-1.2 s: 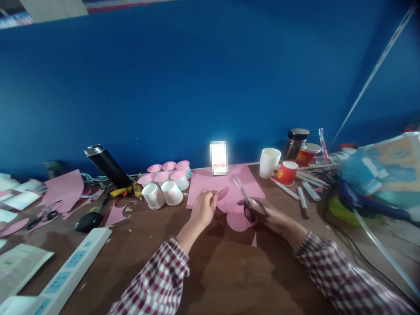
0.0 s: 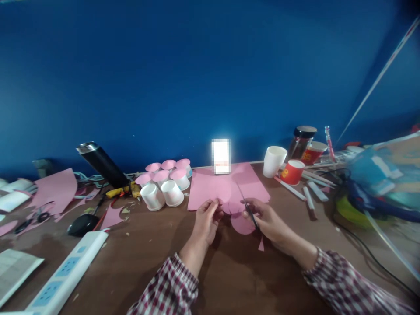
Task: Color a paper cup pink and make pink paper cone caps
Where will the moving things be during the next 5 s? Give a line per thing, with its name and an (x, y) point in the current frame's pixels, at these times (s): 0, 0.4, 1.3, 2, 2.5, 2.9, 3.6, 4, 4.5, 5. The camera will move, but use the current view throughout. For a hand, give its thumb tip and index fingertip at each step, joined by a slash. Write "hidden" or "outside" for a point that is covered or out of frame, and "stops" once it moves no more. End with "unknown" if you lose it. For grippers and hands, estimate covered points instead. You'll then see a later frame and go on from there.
black-handled scissors: (246, 207) (245, 207) (242, 209) (241, 210) (241, 211) (239, 213) stops
right hand: (241, 212)/(241, 204) (240, 214)/(238, 206) (237, 219)/(236, 211) (237, 219)/(236, 212) (238, 219)/(236, 213) (236, 222)/(234, 220) (235, 224)/(232, 223) (234, 224)/(236, 227) stops

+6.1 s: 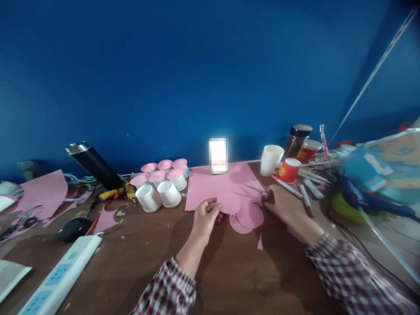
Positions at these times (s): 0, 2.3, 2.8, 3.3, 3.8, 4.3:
glue stick: (313, 189) (313, 189) (309, 185) (251, 194) (264, 200) (258, 194)
clear glue stick cap: hidden hidden hidden (246, 190) (261, 193) (255, 187)
pink paper circle: (229, 203) (240, 212) (241, 214) hidden hidden hidden
pink paper circle: (240, 225) (240, 225) (240, 225) (240, 225) (240, 225) (248, 234)
pink paper circle: (251, 216) (251, 216) (251, 216) (251, 216) (251, 216) (245, 225)
left hand: (224, 203)/(219, 200) (230, 212)/(234, 208) (230, 213)/(234, 209) (228, 210)/(227, 196) (236, 221)/(237, 207) (241, 227)/(236, 208)

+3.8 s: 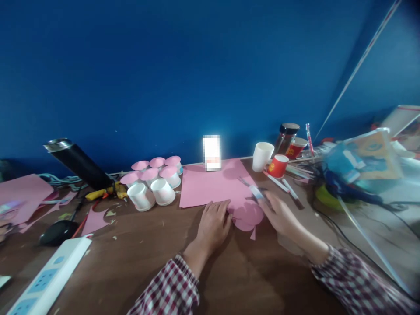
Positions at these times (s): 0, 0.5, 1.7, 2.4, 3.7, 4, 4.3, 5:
glue stick: (257, 193) (251, 188) (238, 200) (241, 194) hidden (239, 192) (235, 193) (234, 196)
clear glue stick cap: (253, 188) (248, 182) (233, 199) (238, 190) hidden (237, 187) (233, 189) (233, 190)
pink paper circle: (243, 224) (243, 226) (237, 225) (236, 230) (233, 223) (232, 223) (230, 223) (228, 224)
pink paper circle: (252, 214) (240, 217) (234, 213) (233, 211) (232, 217) (230, 218) (227, 218) (225, 219)
left hand: (230, 215)/(231, 202) (234, 220)/(229, 204) (227, 219)/(226, 204) (231, 223)/(226, 204) (239, 235)/(231, 204) (240, 235)/(231, 203) (235, 228)/(229, 200) (240, 235)/(227, 198)
right hand: (260, 197)/(258, 198) (250, 193)/(248, 196) (241, 203)/(241, 204) (237, 198)/(239, 203) unknown

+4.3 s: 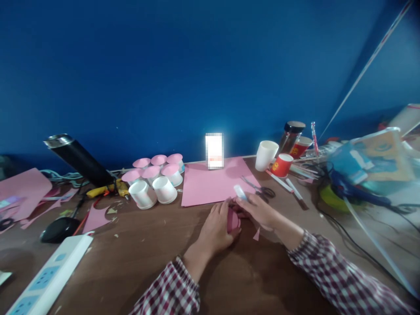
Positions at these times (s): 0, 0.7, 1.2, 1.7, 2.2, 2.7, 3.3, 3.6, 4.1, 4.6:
glue stick: (240, 192) (240, 195) (233, 203) (247, 188) (233, 202) (236, 200) (240, 184) (235, 187) stops
clear glue stick cap: (237, 188) (236, 189) (228, 196) (245, 182) (228, 195) (232, 194) (237, 178) (233, 181) (234, 182) (234, 185)
pink paper circle: hidden hidden hidden (209, 201) (219, 207) (223, 213) (223, 196) (222, 201) (223, 200) (225, 196)
pink paper circle: (234, 223) (232, 223) (231, 225) (224, 225) (224, 225) (224, 227) (225, 200) (222, 204) (223, 202) (226, 198)
pink paper circle: (233, 218) (232, 218) (228, 217) (234, 204) (224, 218) (224, 220) (225, 198) (221, 202) (223, 200) (226, 196)
left hand: (238, 228)/(232, 199) (243, 235)/(230, 197) (243, 231)/(226, 193) (211, 197)/(207, 190) (215, 200)/(209, 194) (221, 206)/(215, 197) (224, 203)/(212, 188) (228, 213)/(214, 187) (228, 209)/(217, 188) (221, 208)/(224, 201)
right hand: (234, 198)/(233, 201) (232, 198)/(232, 201) (227, 213)/(226, 210) (238, 197)/(242, 196) (226, 213)/(230, 209) (228, 207)/(232, 205) (232, 192)/(236, 191) (228, 195)/(229, 188) (231, 193)/(229, 187) (235, 191)/(234, 190)

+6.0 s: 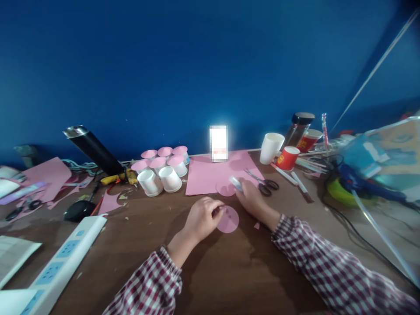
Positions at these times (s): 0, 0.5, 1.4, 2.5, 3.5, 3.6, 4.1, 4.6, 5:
glue stick: (237, 185) (226, 200) (220, 211) (232, 191) (237, 186) (241, 188) (249, 202) (239, 210) (239, 212)
clear glue stick cap: (233, 180) (218, 197) (213, 206) hidden (198, 200) stops
pink paper circle: (228, 220) (223, 220) (223, 220) (223, 220) (226, 216) (226, 215) (228, 208) (223, 208) (222, 208)
left hand: (225, 207)/(225, 206) (221, 197)/(225, 192) (209, 191)/(207, 210) (204, 185)/(205, 183) (222, 218)/(222, 218) (224, 229)/(224, 230) (227, 228)/(231, 224) (223, 228)/(226, 226) (222, 227)/(226, 226)
right hand: (237, 187)/(234, 183) (227, 205)/(223, 199) (218, 216)/(216, 217) (231, 190)/(228, 192) (237, 185)/(239, 184) (238, 187)/(240, 185) (244, 200)/(243, 201) (236, 210)/(236, 209) (234, 213)/(235, 213)

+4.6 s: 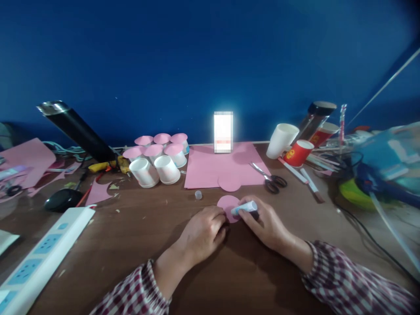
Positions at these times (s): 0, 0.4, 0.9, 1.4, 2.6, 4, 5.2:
glue stick: (245, 208) (243, 211) (244, 214) (248, 208) (244, 202) (240, 210) (254, 193)
pink paper circle: (229, 208) (226, 207) (226, 207) (228, 208) (227, 209) (226, 208) (236, 214)
left hand: (225, 227)/(228, 225) (224, 226)/(227, 224) (224, 226)/(228, 224) (225, 226)/(228, 223) (222, 222)/(225, 224) (224, 224)/(226, 226) (223, 216)/(225, 207)
right hand: (241, 209)/(240, 207) (239, 212)/(239, 211) (239, 216)/(238, 216) (245, 208)/(244, 206) (239, 200)/(240, 209) (234, 213)/(235, 213) (256, 196)/(254, 189)

